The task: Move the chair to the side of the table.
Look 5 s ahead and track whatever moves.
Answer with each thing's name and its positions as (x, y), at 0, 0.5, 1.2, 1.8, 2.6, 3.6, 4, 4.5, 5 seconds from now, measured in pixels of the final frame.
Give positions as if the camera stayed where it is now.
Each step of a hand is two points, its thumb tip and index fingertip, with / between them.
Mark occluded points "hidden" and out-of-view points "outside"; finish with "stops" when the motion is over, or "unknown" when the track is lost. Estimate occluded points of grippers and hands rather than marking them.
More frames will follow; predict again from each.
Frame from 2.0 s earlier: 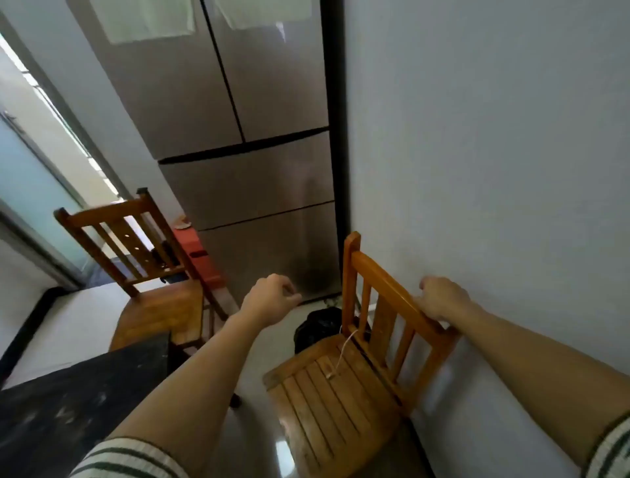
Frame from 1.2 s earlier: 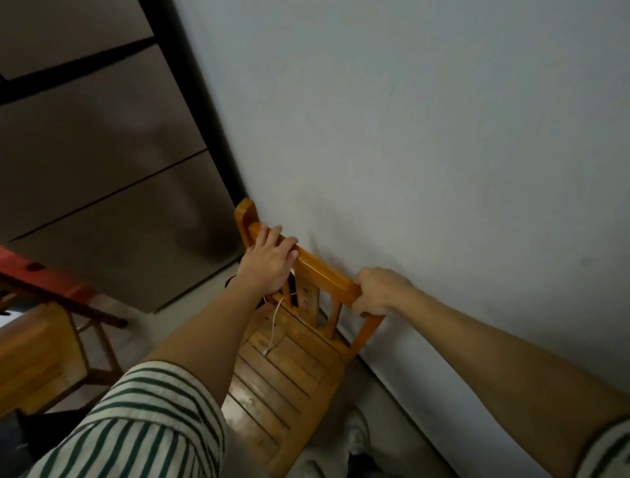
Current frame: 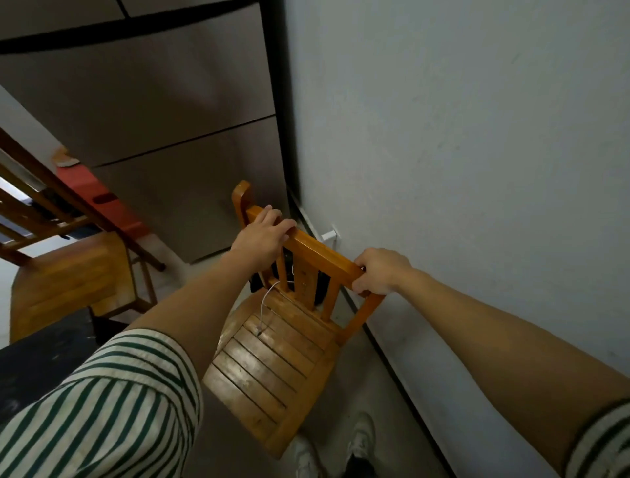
wooden slat-back chair: (293, 315) (300, 338) (324, 355) (316, 331) (270, 361) (223, 336) (206, 328) (207, 330) outside
left hand: (287, 234)/(294, 220) (306, 265)/(318, 249) (329, 329)/(329, 328) (392, 342)/(351, 327) (331, 386)/(300, 371) (283, 328)/(257, 324) (256, 300)/(235, 310) (221, 355)/(204, 359) outside
right hand: (351, 289)/(354, 283) (364, 351)/(373, 345) (332, 227)/(339, 236) (281, 261)/(291, 248) (240, 283)/(249, 275) (176, 264)/(190, 257) (142, 258)/(154, 255) (131, 254)/(166, 249) (43, 477)/(75, 451)

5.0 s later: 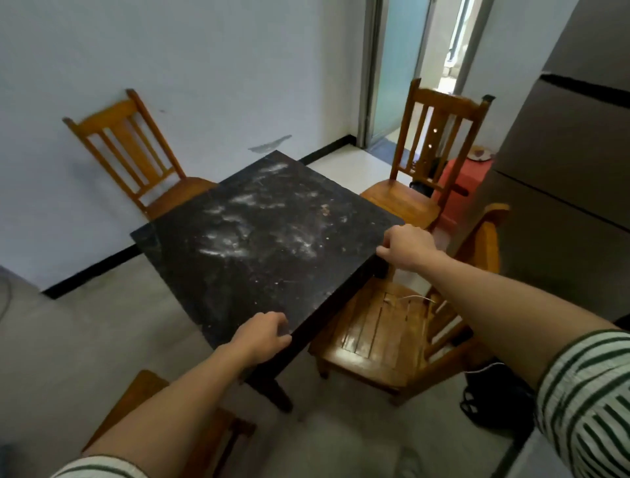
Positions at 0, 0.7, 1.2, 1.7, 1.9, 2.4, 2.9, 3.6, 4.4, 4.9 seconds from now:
wooden slat-back chair: (197, 434) (197, 434) outside outside outside outside outside (81, 441) (97, 393) (266, 375)
left hand: (292, 335)/(288, 325) outside outside outside outside outside outside outside outside outside
right hand: (377, 246)/(388, 254) (108, 337)/(123, 330) (3, 448)/(27, 436) outside outside outside outside outside (14, 436)/(15, 429) (29, 287)/(56, 281)

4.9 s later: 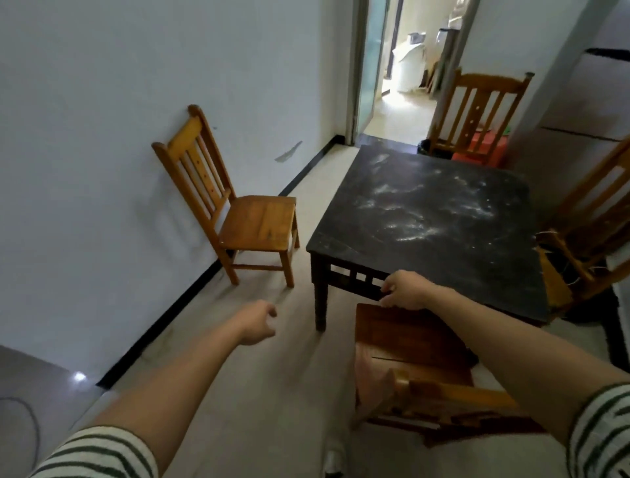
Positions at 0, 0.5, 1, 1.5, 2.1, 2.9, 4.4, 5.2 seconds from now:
wooden slat-back chair: (231, 207) (231, 207) (231, 207) (231, 207) (230, 201) (253, 215) (298, 231) (339, 310)
left hand: (275, 326)/(277, 309) (143, 254)/(142, 250) (109, 175)/(113, 175) (141, 126)/(143, 127) (197, 125)/(194, 131) (218, 150)/(217, 151) (274, 163)/(272, 167) (243, 125)/(246, 126)
right hand: (379, 302)/(381, 291) (244, 239)/(248, 238) (191, 201)/(195, 205) (190, 164)/(191, 168) (191, 182)/(186, 189) (232, 206)/(231, 207) (281, 223)/(276, 233) (287, 138)/(290, 143)

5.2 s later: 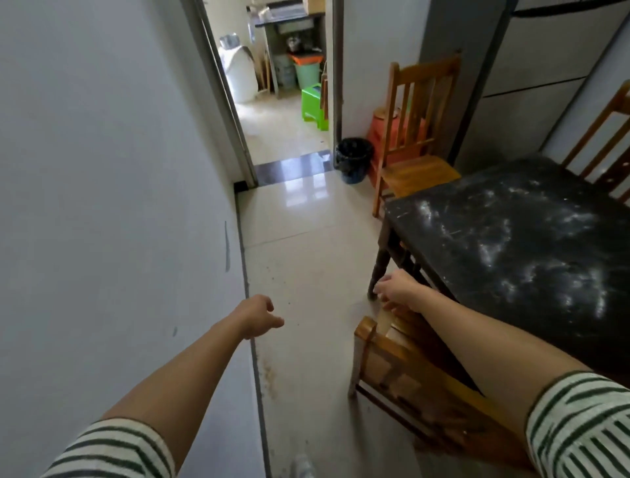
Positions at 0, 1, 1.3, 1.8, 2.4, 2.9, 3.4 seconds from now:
left hand: (285, 320)/(271, 309) (294, 177)/(292, 174) (297, 136)/(297, 135) (324, 103)/(324, 105) (381, 60)/(378, 64) (430, 54)/(427, 60) (433, 70)/(436, 73)
right hand: (376, 288)/(377, 288) (356, 194)/(358, 198) (351, 158)/(352, 162) (365, 128)/(365, 133) (400, 106)/(397, 108) (394, 104)/(388, 106) (395, 104)/(392, 108)

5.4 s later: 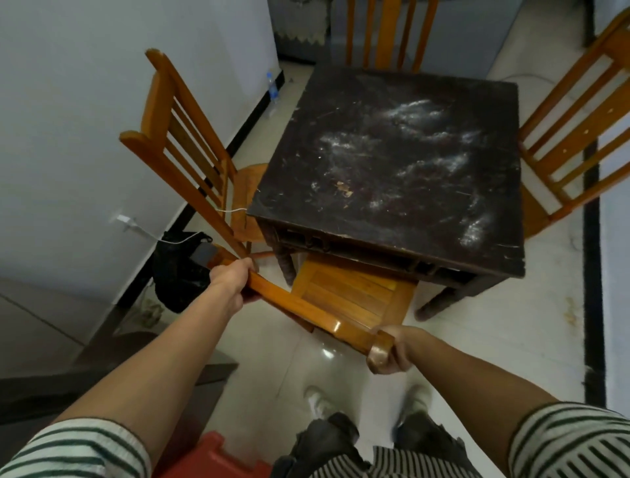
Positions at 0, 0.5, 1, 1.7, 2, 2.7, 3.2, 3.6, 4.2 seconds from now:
wooden chair with dark-capped post: (330, 306) (311, 309) (315, 316) (334, 327) (335, 322) (326, 326) (587, 140) stops
left hand: (252, 266)/(245, 268) (240, 249)/(236, 262) (227, 250)/(222, 247) (236, 302)/(222, 300) (238, 292)/(225, 289) (229, 290)/(216, 287) (373, 245)/(364, 235) (571, 263)/(549, 254) (627, 167)/(614, 170)

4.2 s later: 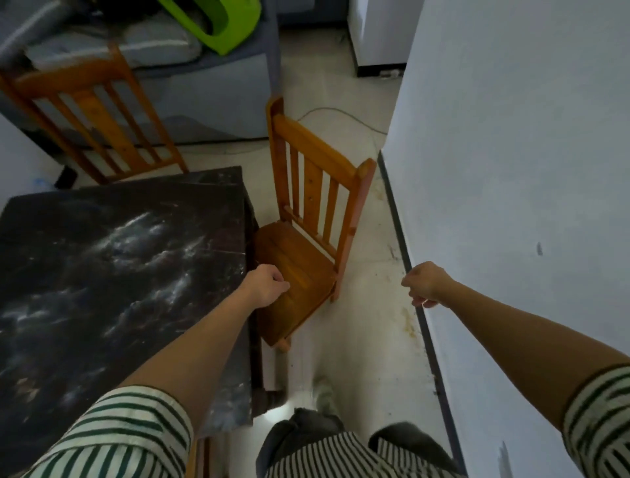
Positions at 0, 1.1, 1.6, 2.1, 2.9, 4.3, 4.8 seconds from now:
wooden slat-back chair: (305, 232) (305, 232) (300, 225) (300, 228) (296, 255) (294, 263) (294, 263)
left hand: (288, 280)/(285, 281) (281, 222)/(281, 226) (324, 216)/(326, 224) (348, 192)/(355, 192) (330, 233)/(332, 249) (297, 185)/(301, 191) (237, 91)/(239, 97)
right hand: (404, 281)/(408, 285) (289, 131)/(291, 138) (269, 143)/(271, 151) (283, 144)/(286, 147) (305, 172)/(308, 183) (299, 149)/(300, 152) (245, 74)/(247, 78)

